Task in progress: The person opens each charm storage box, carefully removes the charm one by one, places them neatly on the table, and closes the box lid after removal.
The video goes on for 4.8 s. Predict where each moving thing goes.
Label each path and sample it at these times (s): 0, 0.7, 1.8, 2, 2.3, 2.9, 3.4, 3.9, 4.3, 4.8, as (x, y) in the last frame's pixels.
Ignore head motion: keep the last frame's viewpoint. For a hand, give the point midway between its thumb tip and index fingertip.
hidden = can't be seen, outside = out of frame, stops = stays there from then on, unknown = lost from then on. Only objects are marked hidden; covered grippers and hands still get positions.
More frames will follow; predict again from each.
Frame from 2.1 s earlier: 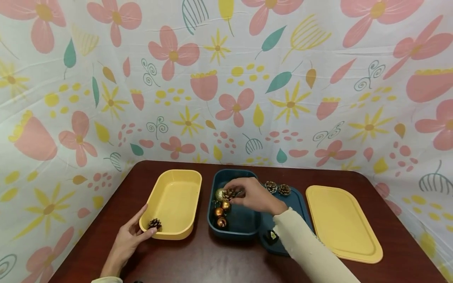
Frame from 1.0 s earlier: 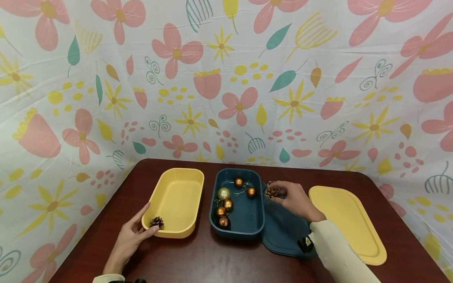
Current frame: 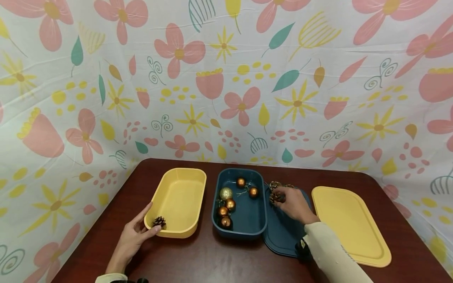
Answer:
right hand: (280, 198) (284, 196) (282, 189) (279, 188) (274, 188) (256, 193) (240, 196) (220, 199) (201, 203) (187, 210)

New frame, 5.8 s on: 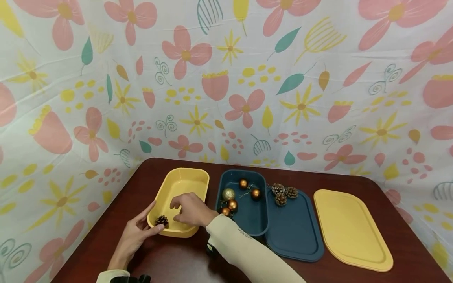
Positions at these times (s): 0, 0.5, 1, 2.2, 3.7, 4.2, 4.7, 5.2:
brown pine cone: (162, 222) (162, 222) (162, 222) (162, 222) (170, 214) (179, 210) (185, 208) (192, 208)
right hand: (179, 214) (178, 212) (176, 211) (169, 220) (175, 219) (184, 214) (189, 212) (197, 211)

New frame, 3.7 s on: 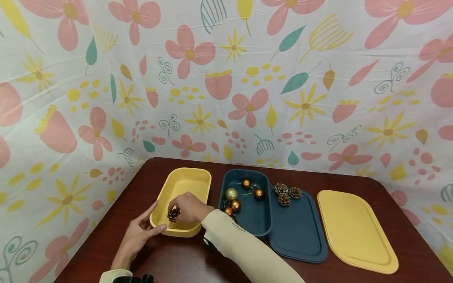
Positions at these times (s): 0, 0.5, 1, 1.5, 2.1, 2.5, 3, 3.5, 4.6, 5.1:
brown pine cone: (173, 213) (182, 210) (188, 208) (196, 208) (209, 203) (222, 199) (242, 199) (259, 198) (294, 196) (299, 202)
right hand: (178, 218) (187, 214) (192, 212) (200, 210) (215, 204) (229, 200) (249, 198) (265, 199) (303, 196) (306, 203)

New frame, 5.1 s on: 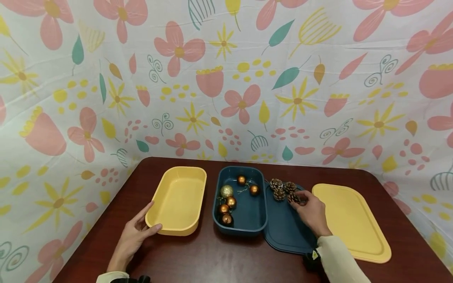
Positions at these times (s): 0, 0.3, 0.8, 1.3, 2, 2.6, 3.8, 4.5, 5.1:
left hand: (164, 212) (165, 212) (160, 202) (179, 197) (220, 202) (232, 205) (232, 209) stops
right hand: (300, 198) (300, 198) (301, 197) (304, 197) (296, 191) (254, 199) (232, 220) (232, 219) (236, 216)

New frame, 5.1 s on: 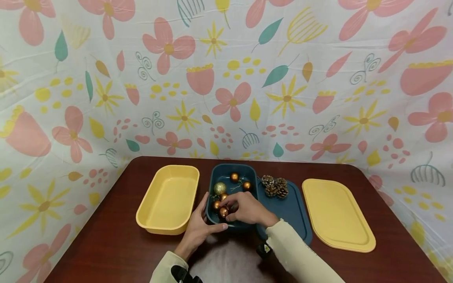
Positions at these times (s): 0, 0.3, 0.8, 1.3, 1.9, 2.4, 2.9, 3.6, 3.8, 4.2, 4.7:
shiny copper bauble: (224, 212) (229, 208) (236, 202) (242, 197) (251, 191) (258, 187) (277, 185) (296, 177) (300, 174) (309, 174) (312, 181)
right hand: (229, 213) (234, 209) (242, 202) (249, 197) (258, 191) (266, 187) (285, 185) (305, 177) (308, 175) (317, 174) (319, 182)

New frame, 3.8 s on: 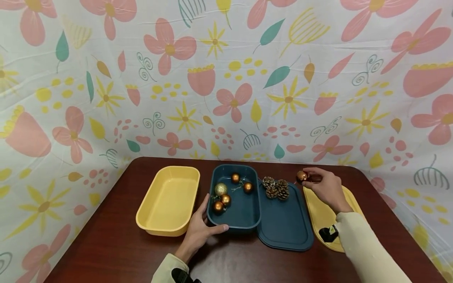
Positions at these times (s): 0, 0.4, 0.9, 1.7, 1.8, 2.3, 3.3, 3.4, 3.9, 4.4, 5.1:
shiny copper bauble: (302, 176) (311, 176) (313, 183) (314, 183) (314, 183) (318, 183) (327, 185) stops
right hand: (310, 176) (318, 176) (320, 184) (321, 182) (321, 180) (315, 171) (283, 170) (281, 170) (267, 173) (254, 177) (241, 191)

